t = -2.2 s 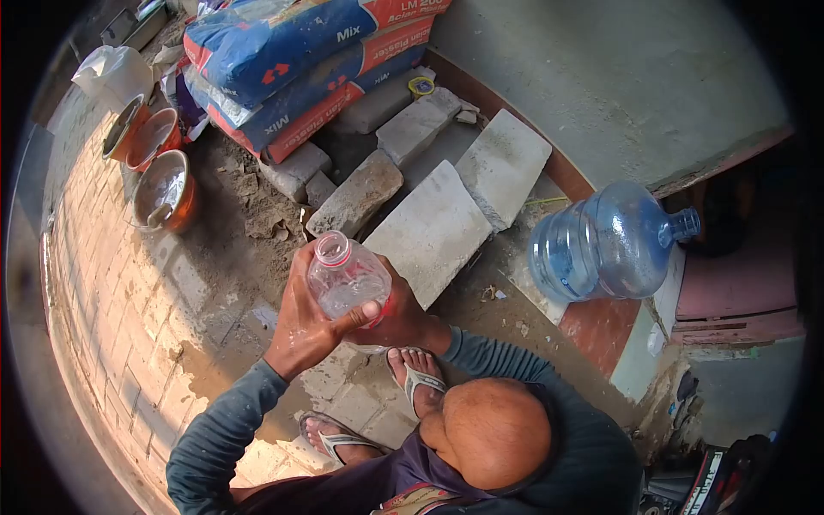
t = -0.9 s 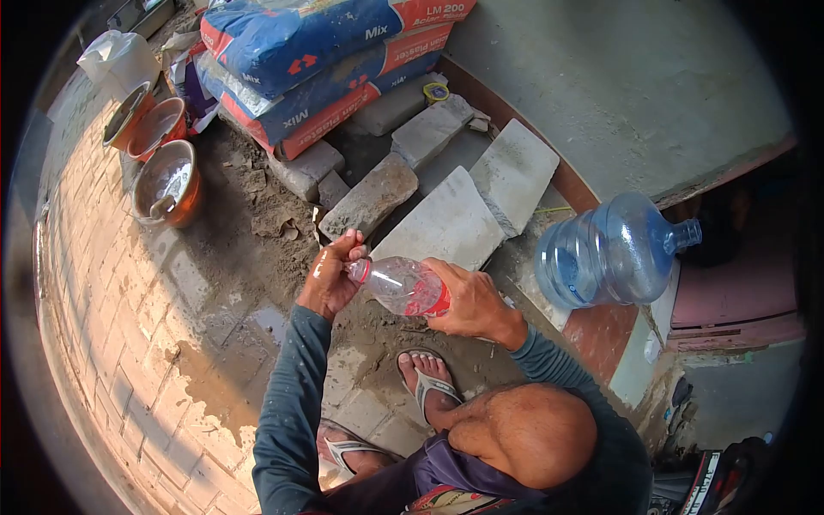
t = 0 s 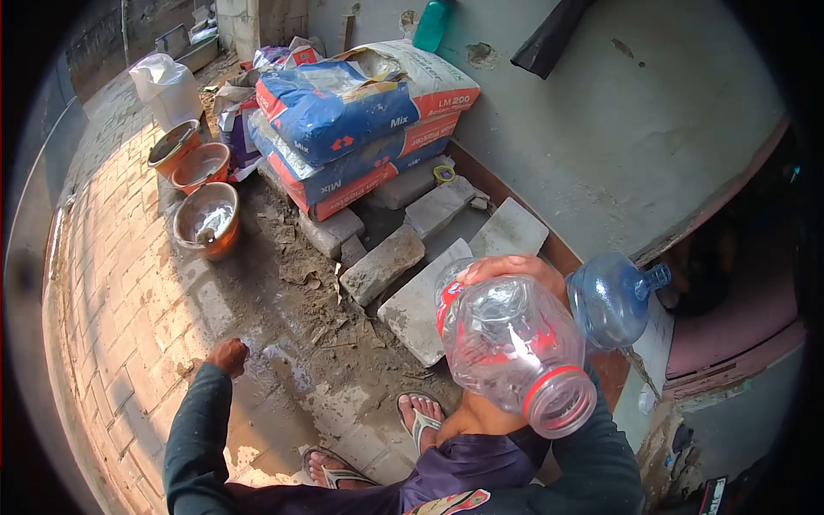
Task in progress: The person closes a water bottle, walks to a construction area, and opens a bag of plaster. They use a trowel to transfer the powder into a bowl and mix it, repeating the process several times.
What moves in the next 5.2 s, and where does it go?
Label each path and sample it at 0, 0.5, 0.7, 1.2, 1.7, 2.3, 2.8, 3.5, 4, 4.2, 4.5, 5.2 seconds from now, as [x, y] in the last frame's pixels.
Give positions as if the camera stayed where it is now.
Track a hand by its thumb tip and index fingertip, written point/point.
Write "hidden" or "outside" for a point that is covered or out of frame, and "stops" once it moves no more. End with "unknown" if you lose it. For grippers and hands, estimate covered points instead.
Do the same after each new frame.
clear plastic water bottle with red label: [505, 337] [533, 428] [546, 459] hidden hidden hidden hidden [472, 419] [404, 323] [397, 336] [413, 365] [434, 323]
red bottle cap: hidden hidden hidden hidden hidden hidden hidden [234, 301] [339, 334] [346, 334] [376, 351] [431, 309]
left hand: [236, 359]/[242, 356] [233, 342]/[236, 339] [233, 338]/[235, 335] [242, 334]/[245, 327] [245, 328]/[246, 320] [250, 324]/[250, 319] [251, 320]/[251, 315] [245, 337]/[237, 265] [353, 349]/[334, 319] [358, 344]/[338, 333] [370, 366]/[385, 338] [338, 353]/[352, 310]
right hand: [481, 305]/[479, 254] [513, 360]/[562, 305] [520, 377]/[621, 352] unknown

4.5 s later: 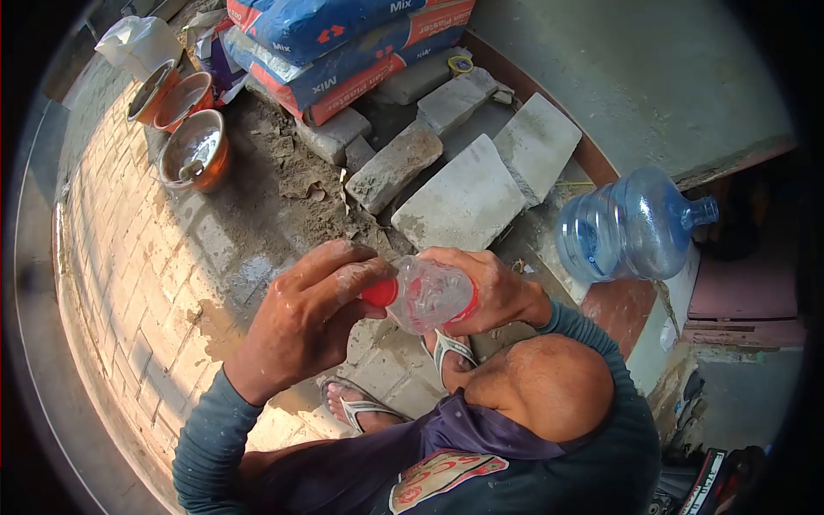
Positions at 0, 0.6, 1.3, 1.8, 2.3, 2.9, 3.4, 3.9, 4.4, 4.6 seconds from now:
clear plastic water bottle with red label: [431, 294] [468, 241] [592, 226] hidden hidden hidden hidden hidden hidden hidden
red bottle cap: [379, 288] [462, 223] [557, 169] hidden hidden hidden hidden hidden hidden hidden
left hand: [373, 307]/[389, 270] [338, 284]/[352, 227] outside unknown
right hand: [446, 318]/[427, 249] [451, 273]/[438, 198] [585, 256]/[558, 163] unknown

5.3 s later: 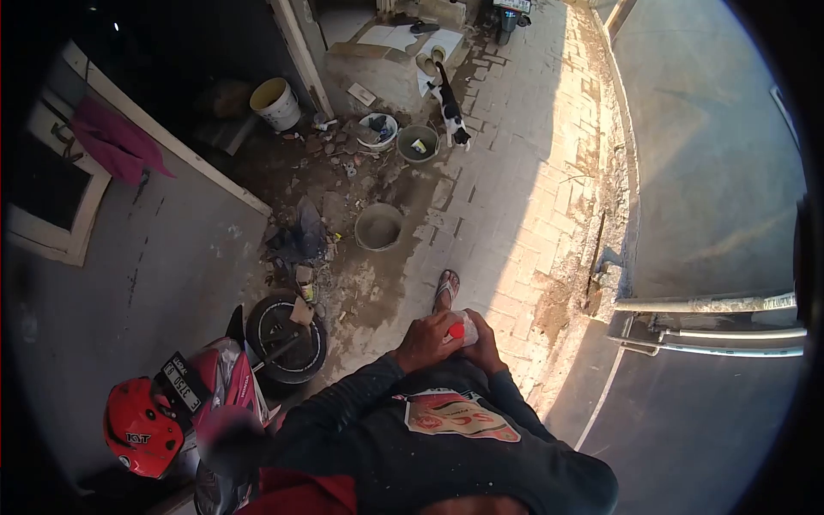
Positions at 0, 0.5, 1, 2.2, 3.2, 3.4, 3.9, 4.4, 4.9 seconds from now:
clear plastic water bottle with red label: [462, 331] [420, 143] [386, 115] [381, 121] [381, 121] [381, 121] hidden hidden hidden
red bottle cap: [456, 331] [416, 129] [384, 109] [377, 102] [377, 102] hidden hidden hidden hidden
left hand: [463, 336]/[459, 317] [423, 120]/[415, 113] [388, 105]/[383, 101] [435, 170]/[426, 172] [523, 299]/[525, 306] [526, 362]/[523, 361] [506, 426]/[505, 424] [487, 466]/[487, 463] outside
right hand: [452, 339]/[465, 308] [493, 239]/[502, 228] [492, 191]/[503, 211] [512, 181]/[517, 190] [484, 192]/[483, 190] [477, 237]/[479, 238] [429, 296]/[426, 295] outside [326, 493]/[326, 489]

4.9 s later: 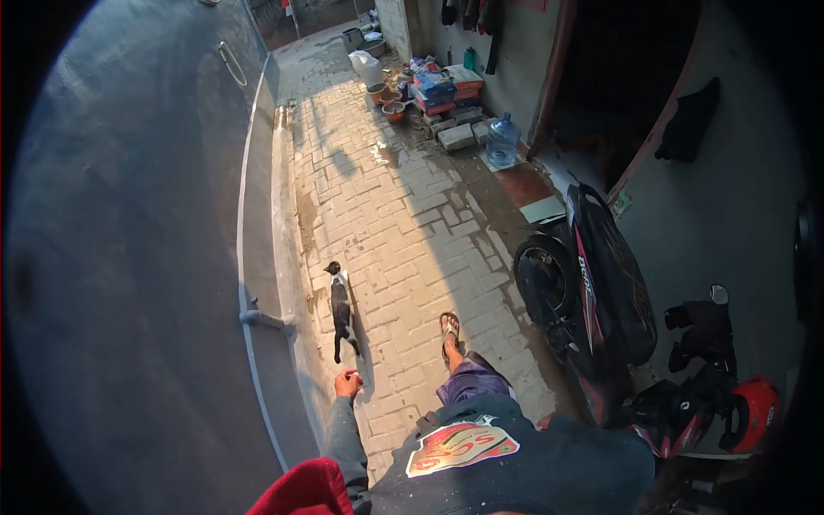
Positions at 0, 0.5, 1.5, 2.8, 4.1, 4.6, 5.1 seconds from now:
left hand: [357, 373]/[357, 370] [367, 307]/[366, 308] [348, 123]/[347, 125] [366, 102]/[361, 104] stops
right hand: [534, 417]/[537, 420] [459, 201]/[462, 201] [408, 111]/[410, 114] [448, 82]/[448, 84] [451, 86]/[456, 89] [436, 82]/[438, 82] [422, 89]/[422, 86]

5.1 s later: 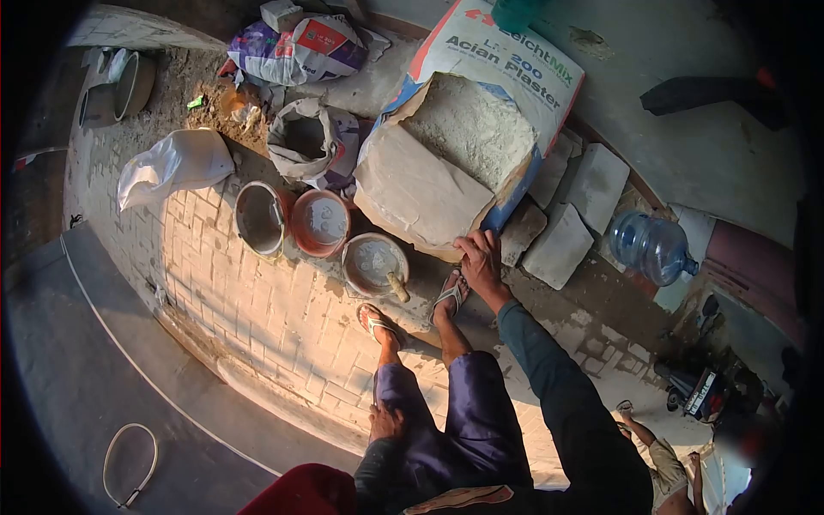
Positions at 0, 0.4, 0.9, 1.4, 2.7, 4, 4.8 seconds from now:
trowel with wooden handle: [395, 283] [395, 283] [395, 278] [390, 252] [402, 271] [398, 255] [407, 258]
torn blue and white plaster bag: [466, 135] [454, 149] [434, 178] stops
left hand: [399, 407]/[380, 399] [377, 397]/[354, 387] [339, 387]/[319, 371] stops
right hand: [466, 253]/[459, 242] [458, 242]/[455, 236] [395, 281]/[398, 273] [406, 270]/[402, 255] [401, 288]/[399, 275] [397, 267]/[405, 265] [406, 279]/[416, 271]

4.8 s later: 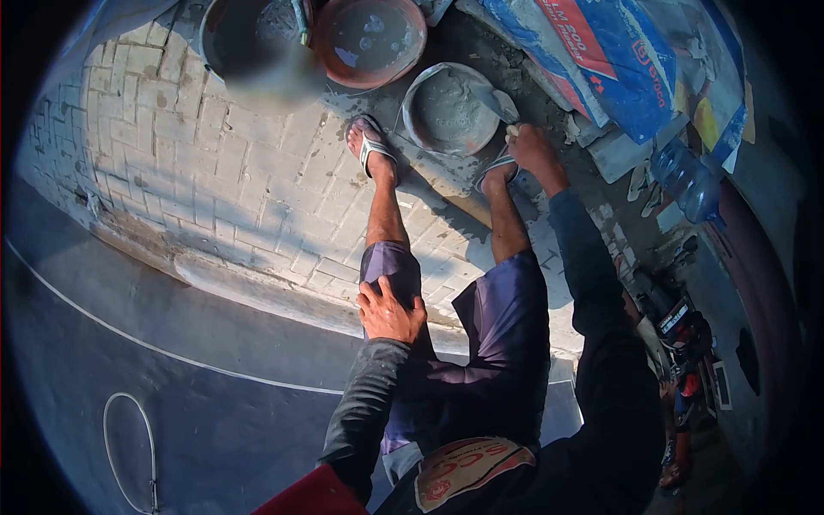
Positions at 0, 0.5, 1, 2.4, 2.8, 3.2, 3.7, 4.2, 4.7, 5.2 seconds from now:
trowel with wooden handle: [500, 111] [474, 101] [463, 117] [721, 135] [667, 9] [685, 20] [669, 37] [714, 107] [674, 65] [674, 64]
torn blue and white plaster bag: [631, 62] [631, 62] [631, 62] [685, 44] [657, 25] [662, 28] [651, 32] [692, 56] [684, 49] [663, 33]
left hand: [412, 299]/[378, 276] [415, 299]/[381, 277] [415, 294]/[377, 271] [617, 125]/[626, 117] [598, 119]/[606, 109] [616, 53]/[557, 45] [590, 19]/[555, 7] [653, 53]/[623, 27] [631, 45]/[604, 20] [584, 49]/[561, 40]
right hand: [504, 140]/[511, 131] [483, 125]/[484, 116] [467, 151]/[471, 139] [716, 182]/[718, 165] [674, 38]/[677, 25] [699, 58]/[696, 43] [685, 68]/[678, 57] [720, 128]/[718, 116] [677, 87]/[676, 88] [695, 86]/[677, 83]

